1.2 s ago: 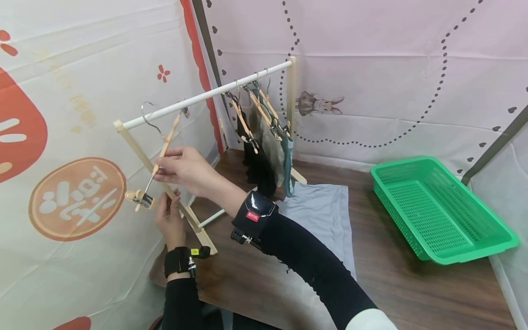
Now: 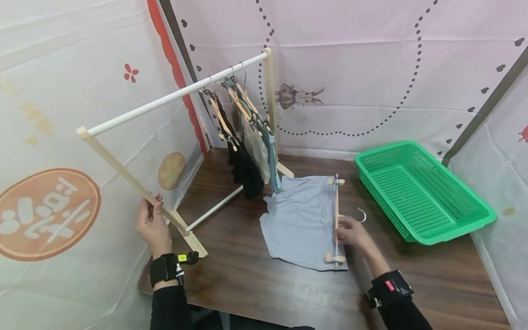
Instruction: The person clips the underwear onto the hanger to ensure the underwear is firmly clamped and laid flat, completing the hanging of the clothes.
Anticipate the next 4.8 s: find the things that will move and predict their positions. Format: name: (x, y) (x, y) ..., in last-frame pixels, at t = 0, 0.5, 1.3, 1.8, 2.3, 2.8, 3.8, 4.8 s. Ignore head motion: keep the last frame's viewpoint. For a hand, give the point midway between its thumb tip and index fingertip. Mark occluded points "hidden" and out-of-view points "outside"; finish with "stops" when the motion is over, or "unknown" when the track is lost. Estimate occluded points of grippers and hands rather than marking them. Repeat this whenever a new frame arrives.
wooden clip hanger: (337, 218) (349, 214) (353, 213) (351, 213) (351, 212) (350, 210) (346, 213) (344, 214)
left hand: (148, 196) (146, 199) (318, 264) (321, 245) (327, 243) (319, 241) (321, 240) (318, 249)
right hand: (322, 227) (340, 220) (352, 242) (350, 246) (349, 242) (346, 239) (338, 244) (338, 247)

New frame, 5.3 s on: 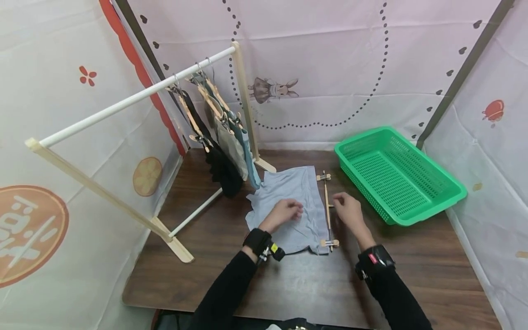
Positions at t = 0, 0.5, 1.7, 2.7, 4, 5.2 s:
light blue-gray underwear: (293, 209) (294, 212) (300, 221) (296, 215) (294, 215) (292, 218)
left hand: (290, 207) (276, 176) (298, 175) (302, 154) (302, 154) (291, 165)
right hand: (324, 198) (314, 180) (316, 167) (322, 164) (316, 164) (317, 173)

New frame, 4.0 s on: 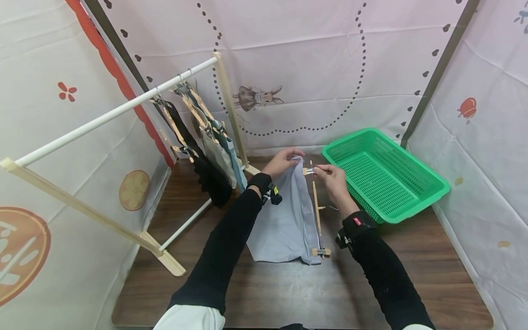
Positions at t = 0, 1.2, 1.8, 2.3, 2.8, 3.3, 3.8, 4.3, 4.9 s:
wooden clip hanger: (317, 208) (316, 214) (319, 217) (319, 218) (319, 218) (318, 218) (318, 213) (298, 221) (228, 224)
light blue-gray underwear: (285, 220) (284, 223) (284, 223) (284, 223) (284, 223) (284, 223) (282, 223) (296, 253) (236, 250)
left hand: (290, 158) (279, 170) (250, 201) (177, 237) (107, 233) (108, 226) stops
right hand: (304, 167) (306, 177) (310, 195) (321, 229) (314, 234) (311, 233) (310, 227) (303, 235) (243, 238)

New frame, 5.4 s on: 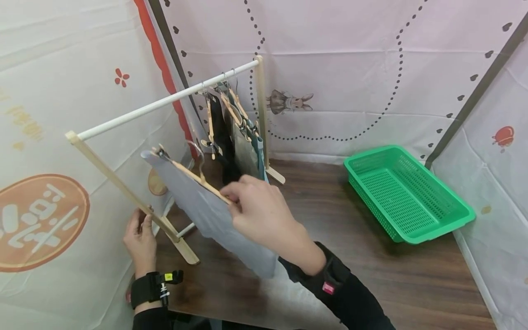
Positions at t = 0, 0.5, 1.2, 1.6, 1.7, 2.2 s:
wooden clip hanger: (202, 182) (166, 144) (184, 119) (197, 123) (199, 120) hidden
light blue-gray underwear: (210, 213) (189, 189) (207, 182) (224, 183) (224, 184) hidden
right hand: (218, 198) (178, 171) (182, 142) (195, 144) (196, 144) unknown

